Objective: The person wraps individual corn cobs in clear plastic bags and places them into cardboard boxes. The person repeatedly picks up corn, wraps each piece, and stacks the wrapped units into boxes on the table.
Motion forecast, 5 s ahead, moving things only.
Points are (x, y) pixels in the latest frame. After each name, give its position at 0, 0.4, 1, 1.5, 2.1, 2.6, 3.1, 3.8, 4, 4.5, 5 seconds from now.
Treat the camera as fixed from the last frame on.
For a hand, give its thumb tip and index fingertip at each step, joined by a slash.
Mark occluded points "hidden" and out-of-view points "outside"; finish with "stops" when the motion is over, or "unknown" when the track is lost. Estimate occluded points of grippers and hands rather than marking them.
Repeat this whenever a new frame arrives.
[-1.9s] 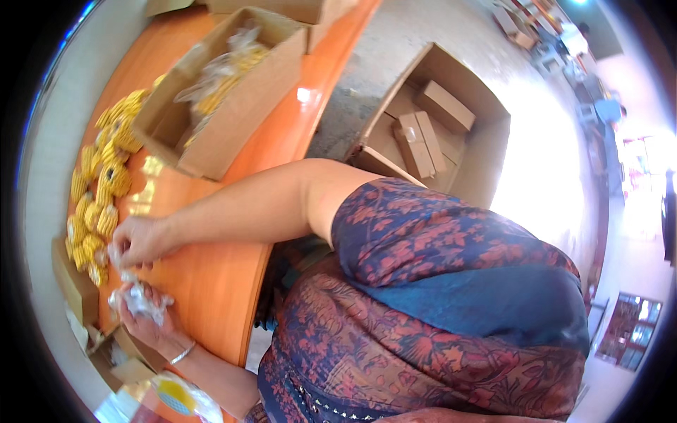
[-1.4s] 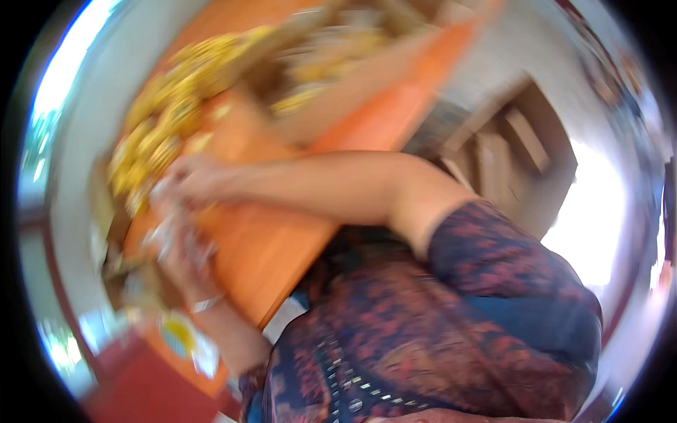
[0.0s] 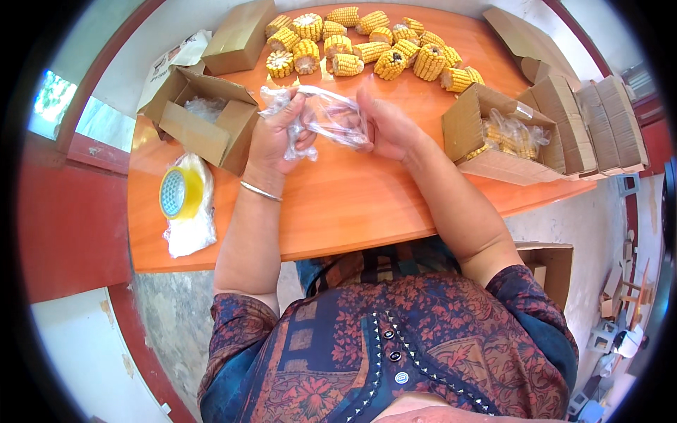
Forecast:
clear plastic bag: (336, 116) (333, 113) (334, 108) (336, 121) (339, 127) (349, 128) (348, 118) (331, 121) (325, 109) (319, 102) (332, 114)
crumpled bunch of plastic bags: (289, 124) (282, 120) (279, 118) (282, 126) (292, 127) (302, 128) (294, 128) (288, 114) (285, 114) (278, 118) (293, 114)
left hand: (297, 97)/(302, 92) (298, 99)/(305, 101) (287, 90)/(297, 98) (293, 99)/(298, 112) (301, 96)/(311, 112) (312, 100)/(320, 115) (298, 98)/(307, 109) (319, 104)/(309, 102) (310, 105)/(303, 102) (293, 101)/(287, 97) (321, 113)/(319, 99)
right hand: (350, 100)/(340, 113) (360, 114)/(354, 109) (367, 91)/(354, 91) (364, 100)/(359, 109) (355, 114)/(342, 124) (361, 108)/(335, 115) (377, 98)/(352, 104) (353, 98)/(329, 85) (352, 93)/(340, 78) (351, 101)/(352, 70) (344, 123)/(332, 84)

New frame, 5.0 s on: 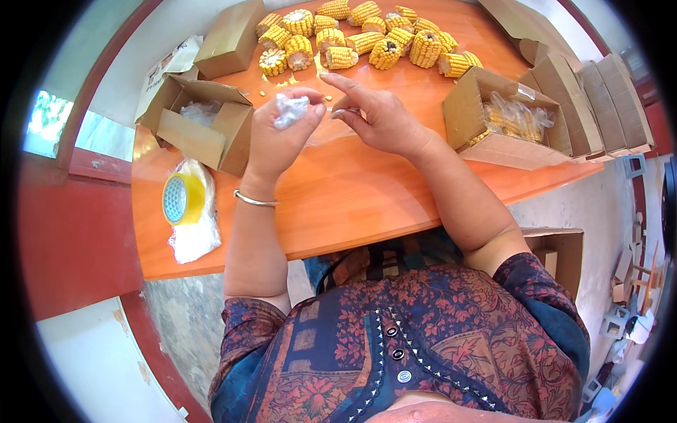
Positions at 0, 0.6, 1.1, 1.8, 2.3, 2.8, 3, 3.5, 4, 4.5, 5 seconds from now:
clear plastic bag: (329, 107) (319, 117) (330, 104) (337, 110) (335, 111) (338, 100) (335, 100) (333, 115) (335, 126) (341, 118) (341, 119)
crumpled bunch of plastic bags: (289, 110) (294, 107) (297, 105) (309, 110) (312, 105) (313, 109) (310, 107) (298, 107) (296, 105) (311, 106) (315, 112)
short yellow corn cob piece: (273, 61) (273, 61) (273, 61) (260, 56) (347, 91) (348, 91) (343, 92) (345, 99) (341, 114) (338, 107) (337, 109)
left hand: (318, 107)/(315, 93) (294, 111)/(291, 105) (294, 107)/(290, 99) (306, 109)/(301, 101) (320, 106)/(315, 103) (324, 108)/(320, 108) (325, 106)/(323, 106) (314, 99)/(311, 97) (315, 100)/(313, 97) (328, 115)/(324, 100) (322, 116)/(322, 90)
right hand: (342, 115)/(327, 76) (343, 122)/(325, 97) (291, 57)/(272, 31) (273, 64)/(261, 43) (347, 105)/(345, 84) (348, 93)/(346, 89) (345, 92)/(344, 88) (335, 117)/(353, 86) (350, 126)/(350, 101) (363, 112)/(366, 94) (356, 109)/(357, 102)

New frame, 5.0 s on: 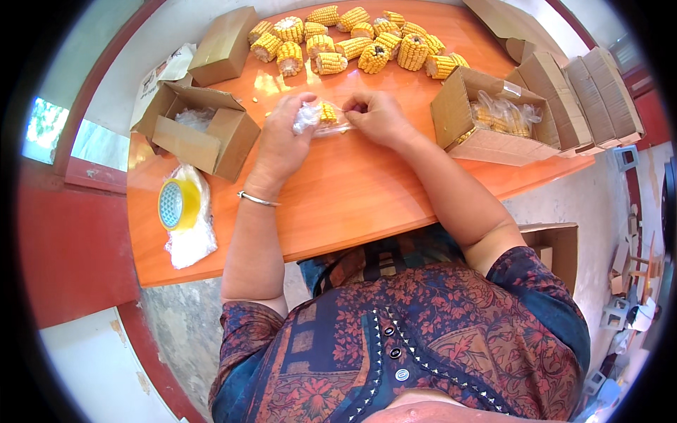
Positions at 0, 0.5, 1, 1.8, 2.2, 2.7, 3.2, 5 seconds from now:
clear plastic bag: (332, 123) (333, 113) (329, 116) (330, 110) (325, 130) (328, 143) (328, 155) hidden
crumpled bunch of plastic bags: (307, 116) (307, 117) (282, 109) (295, 113) (299, 116) (300, 123) (299, 123) (461, 175)
short yellow corn cob piece: (328, 113) (330, 112) (326, 115) (325, 115) (324, 128) (327, 143) (329, 154) hidden
left hand: (313, 120)/(313, 95) (314, 127)/(310, 91) (304, 109)/(303, 106) (302, 120)/(298, 105) (306, 118)/(301, 109) (320, 128)/(315, 132) (324, 133)/(320, 128) (460, 154)/(478, 137)
right hand: (346, 113)/(347, 106) (351, 96)/(351, 90) (345, 100)/(344, 93) (350, 113)/(352, 97) (345, 122)/(344, 113) (342, 127)/(343, 123) (329, 162)/(323, 132) (452, 108)/(466, 110)

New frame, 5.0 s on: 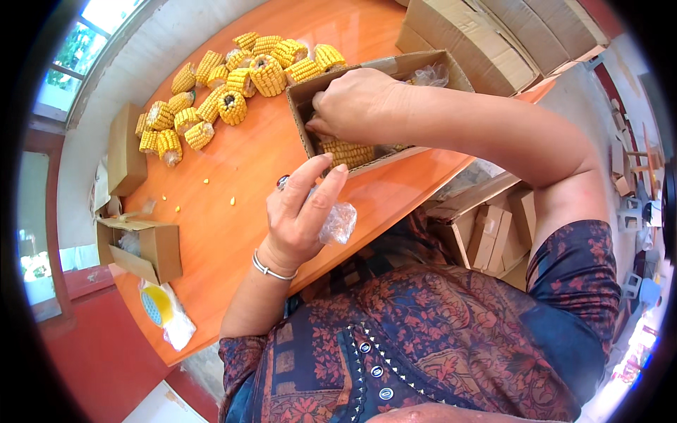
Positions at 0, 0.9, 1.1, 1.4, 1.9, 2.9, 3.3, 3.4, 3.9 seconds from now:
crumpled bunch of plastic bags: (335, 221) (310, 199) (311, 177) (313, 161) (291, 126) (288, 124) (310, 136) (312, 138) (333, 149)
cardboard box of wrapped corn: (381, 114) (385, 120) (387, 119) (383, 117) (379, 116) (379, 125) (367, 126) (368, 125) (374, 122)
left hand: (334, 189)/(339, 168) (324, 172)/(315, 145) (335, 167)/(313, 136) (342, 156)/(322, 128) (336, 131)/(280, 86) (322, 124)/(300, 106) (328, 131)/(313, 120) (335, 136)/(315, 120) (357, 157)/(334, 121)
right hand: (315, 130)/(341, 116) (402, 71)/(409, 65) (407, 65)/(412, 63) (378, 76)/(384, 68) (393, 55)/(372, 45) (393, 66)/(396, 72) (390, 111)/(396, 103) (396, 119)/(400, 109) (400, 134)/(400, 126)

